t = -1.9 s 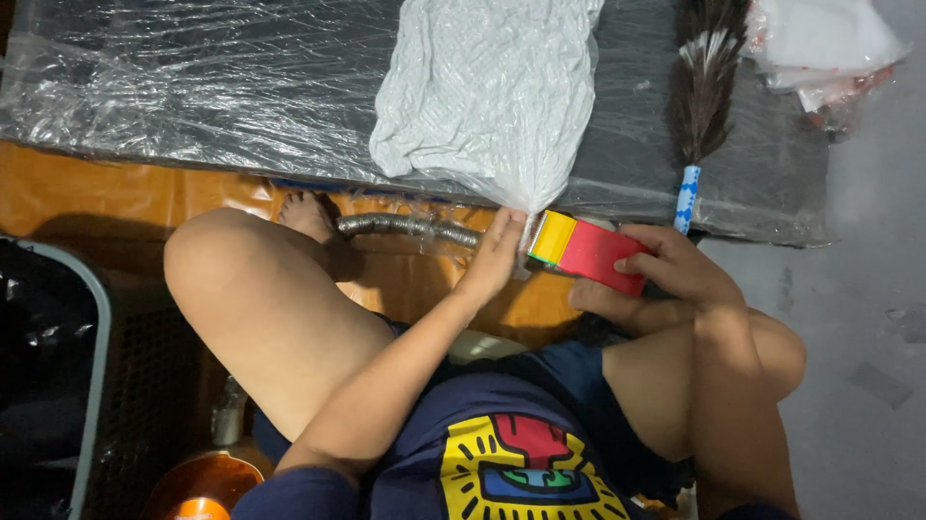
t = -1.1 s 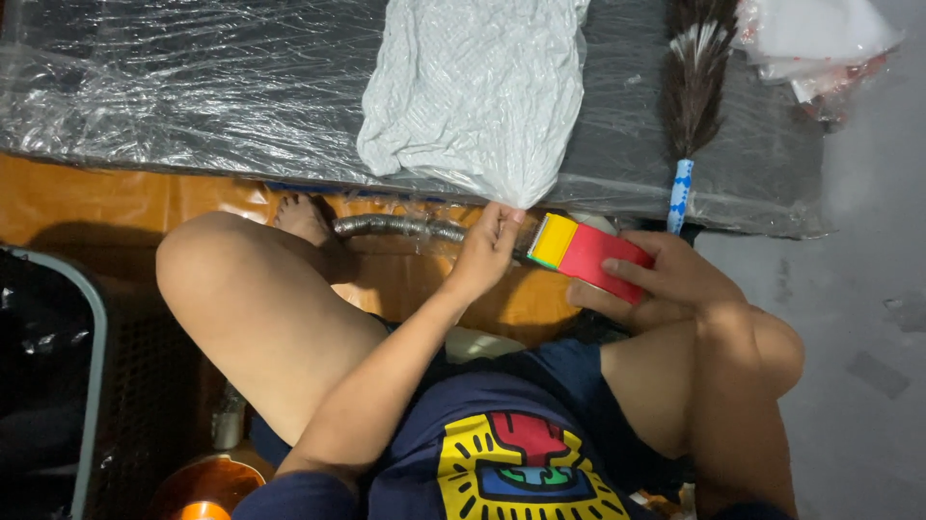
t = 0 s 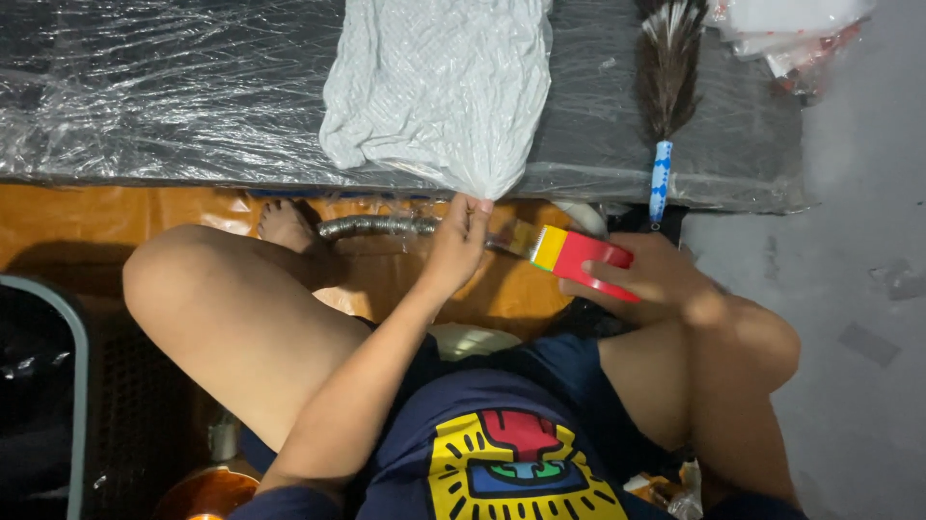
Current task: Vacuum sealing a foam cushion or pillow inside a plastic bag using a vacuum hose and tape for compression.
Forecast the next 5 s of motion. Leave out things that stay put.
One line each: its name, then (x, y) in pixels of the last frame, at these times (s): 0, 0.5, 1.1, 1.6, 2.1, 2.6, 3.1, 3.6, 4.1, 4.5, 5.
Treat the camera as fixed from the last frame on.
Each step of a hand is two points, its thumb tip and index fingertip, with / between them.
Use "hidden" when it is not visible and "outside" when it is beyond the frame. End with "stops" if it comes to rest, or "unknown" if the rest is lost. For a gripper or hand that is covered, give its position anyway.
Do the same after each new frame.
white pillow in clear plastic bag: (438, 81) (440, 69) (445, 61) (440, 64) (444, 57) (443, 65) (450, 78) (453, 82) (453, 86) (462, 74) (451, 59)
red and yellow tape dispenser: (582, 260) (559, 289) (748, 111) (737, 129) stops
left hand: (484, 201)/(484, 216) (484, 204)/(481, 219) (483, 206)/(481, 218) (483, 201)/(479, 220) (483, 209)/(482, 218) (481, 213)/(482, 231) (474, 227)/(477, 255) (474, 232)/(492, 256) (469, 235)/(490, 248) stops
right hand: (588, 277)/(603, 270) (568, 292)/(578, 282) (736, 140)/(759, 127) (643, 168)/(638, 157) (518, 234)/(511, 229) (516, 226)/(508, 220) (497, 225)/(490, 221) (460, 227)/(451, 222) (430, 222)/(419, 204) (522, 233)/(530, 238) (417, 226)/(402, 214)

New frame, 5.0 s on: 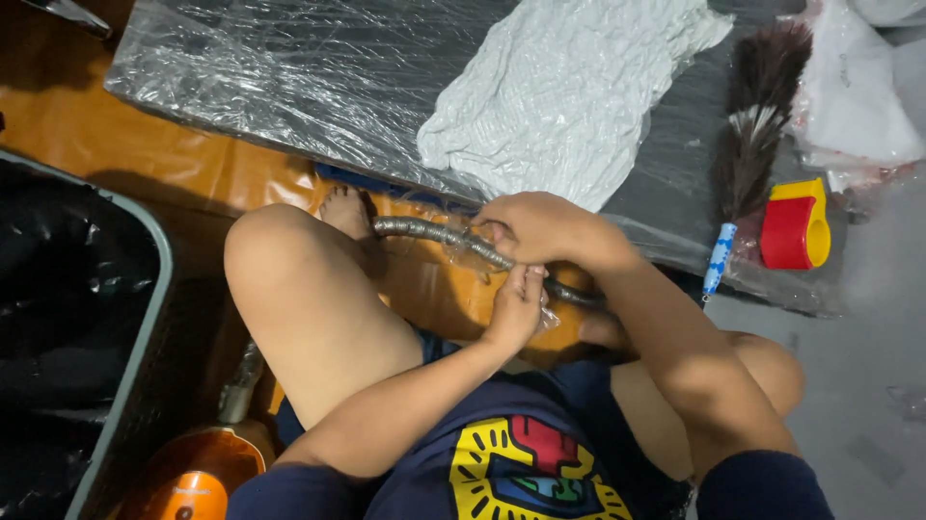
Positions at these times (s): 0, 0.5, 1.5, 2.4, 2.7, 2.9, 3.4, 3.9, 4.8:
white pillow in clear plastic bag: (561, 98) (561, 104) (563, 116) (565, 124) stops
strip of clear tape: hidden (567, 271) (591, 291) (593, 276) (596, 275) (599, 276) (595, 277) (598, 284) (590, 285)
left hand: (537, 267)/(544, 277) (549, 270)/(560, 284) (571, 275)/(568, 293) (577, 271)/(580, 291) (575, 271)/(584, 287) stops
right hand: (505, 243)/(487, 228) (600, 294)/(585, 292) (631, 291)/(625, 266) (616, 289)/(615, 280) (615, 286)/(616, 276) (616, 291)/(628, 272) (616, 279)/(630, 262) (621, 293)/(615, 282) (605, 293)/(601, 286)

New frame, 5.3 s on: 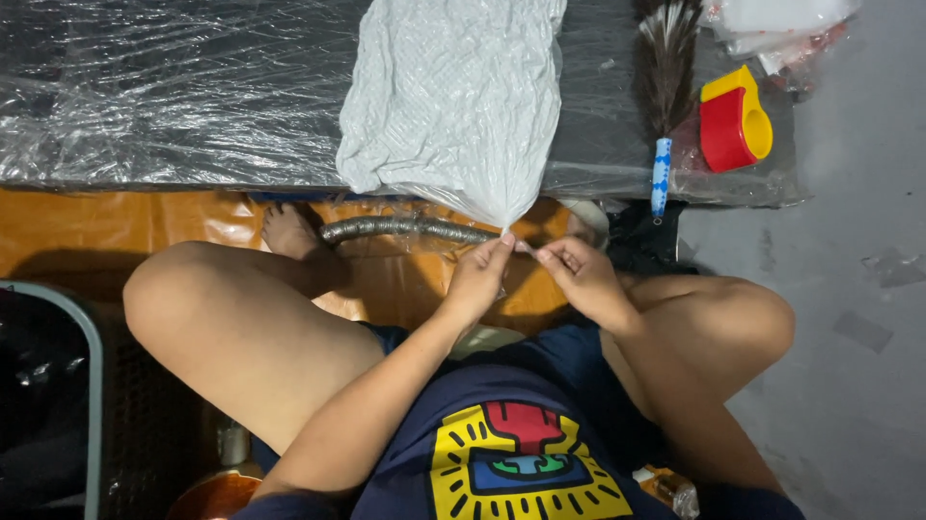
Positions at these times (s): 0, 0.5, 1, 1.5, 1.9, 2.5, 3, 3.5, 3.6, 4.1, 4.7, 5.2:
white pillow in clear plastic bag: (456, 92) (456, 91) (462, 98) (458, 95) (460, 72) (474, 44) (504, 52) (511, 32) (517, 26) outside outside outside
left hand: (508, 238)/(522, 252) (501, 228)/(524, 253) (498, 230)/(497, 271) (496, 245)/(517, 252) (496, 253)/(509, 247) (505, 229)/(508, 250) (529, 215)/(529, 237) (548, 156)/(535, 196) (546, 143)/(524, 169) (520, 156)/(562, 99) (534, 102)/(569, 44) (564, 152)/(562, 51)
right hand: (540, 253)/(538, 249) (534, 228)/(531, 244) (455, 227)/(449, 237) (524, 234)/(535, 239) (484, 237)/(484, 234) (541, 229)/(545, 209) (553, 221)/(542, 200) (563, 184)/(563, 168) (569, 173)/(568, 157) (581, 138)/(585, 117) (548, 144)/(561, 89) (543, 101)/(557, 91)

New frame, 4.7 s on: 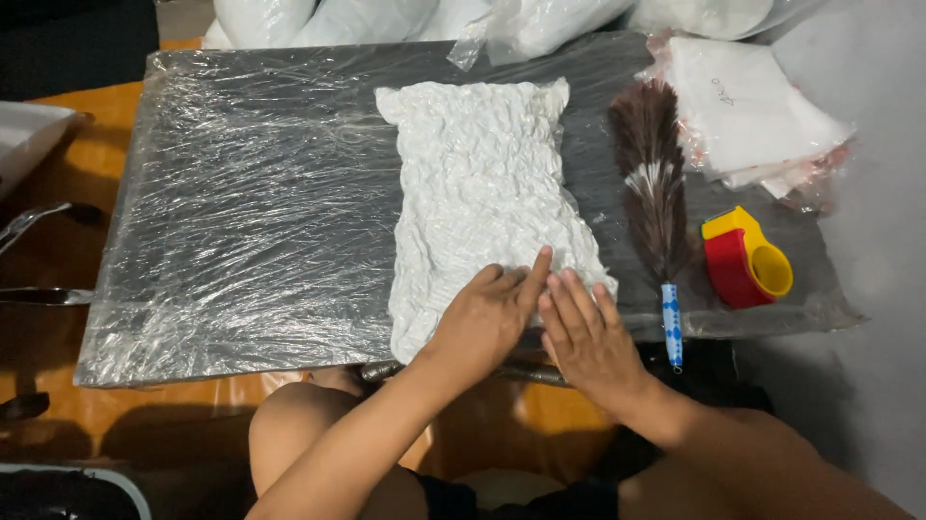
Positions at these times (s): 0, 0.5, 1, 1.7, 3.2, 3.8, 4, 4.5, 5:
white pillow in clear plastic bag: (486, 214) (483, 216) (491, 214) (490, 208) (478, 201) (484, 202) (482, 201) (496, 274) (504, 274)
left hand: (520, 297)/(543, 253) (548, 352)/(535, 264) (489, 363)/(528, 323) (496, 308)/(504, 258) (513, 300)/(493, 247) (468, 299)/(487, 221) (465, 292)/(486, 221) (479, 373)/(506, 301) (493, 361)/(496, 289)
right hand: (542, 326)/(540, 292) (530, 294)/(544, 281) (562, 286)/(567, 244) (535, 317)/(566, 295) (508, 297)/(518, 237) (516, 292)/(521, 238) (515, 290)/(523, 233) (546, 377)/(550, 308) (544, 348)/(544, 307)

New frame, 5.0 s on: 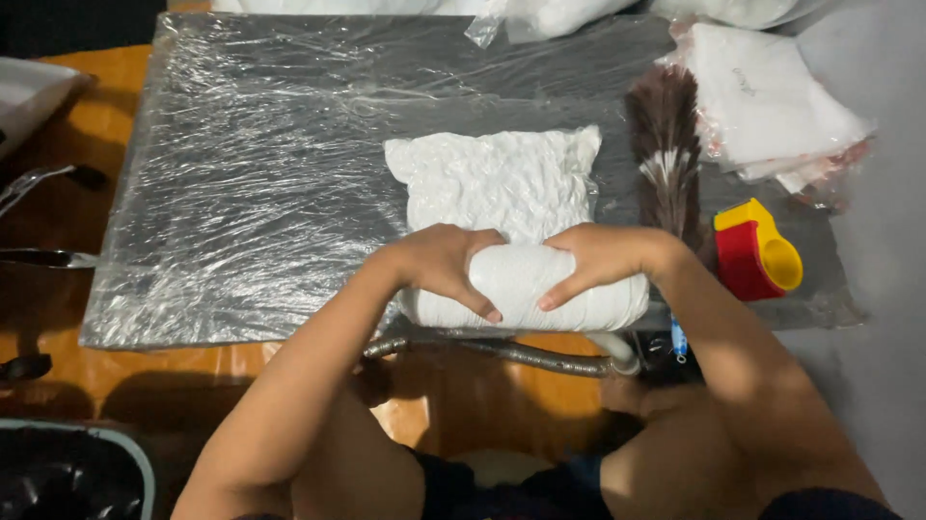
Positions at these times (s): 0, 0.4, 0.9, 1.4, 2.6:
white pillow in clear plastic bag: (509, 243) (508, 233) (505, 231) (513, 227) (514, 205)
left hand: (496, 325)/(501, 258) (490, 274)/(491, 239) (527, 315)/(517, 215) (518, 297)/(510, 216) (525, 196)/(498, 166)
right hand: (547, 316)/(549, 277) (552, 262)/(544, 260) (552, 254)/(546, 253) (547, 240)/(552, 216) (533, 178)/(542, 171)

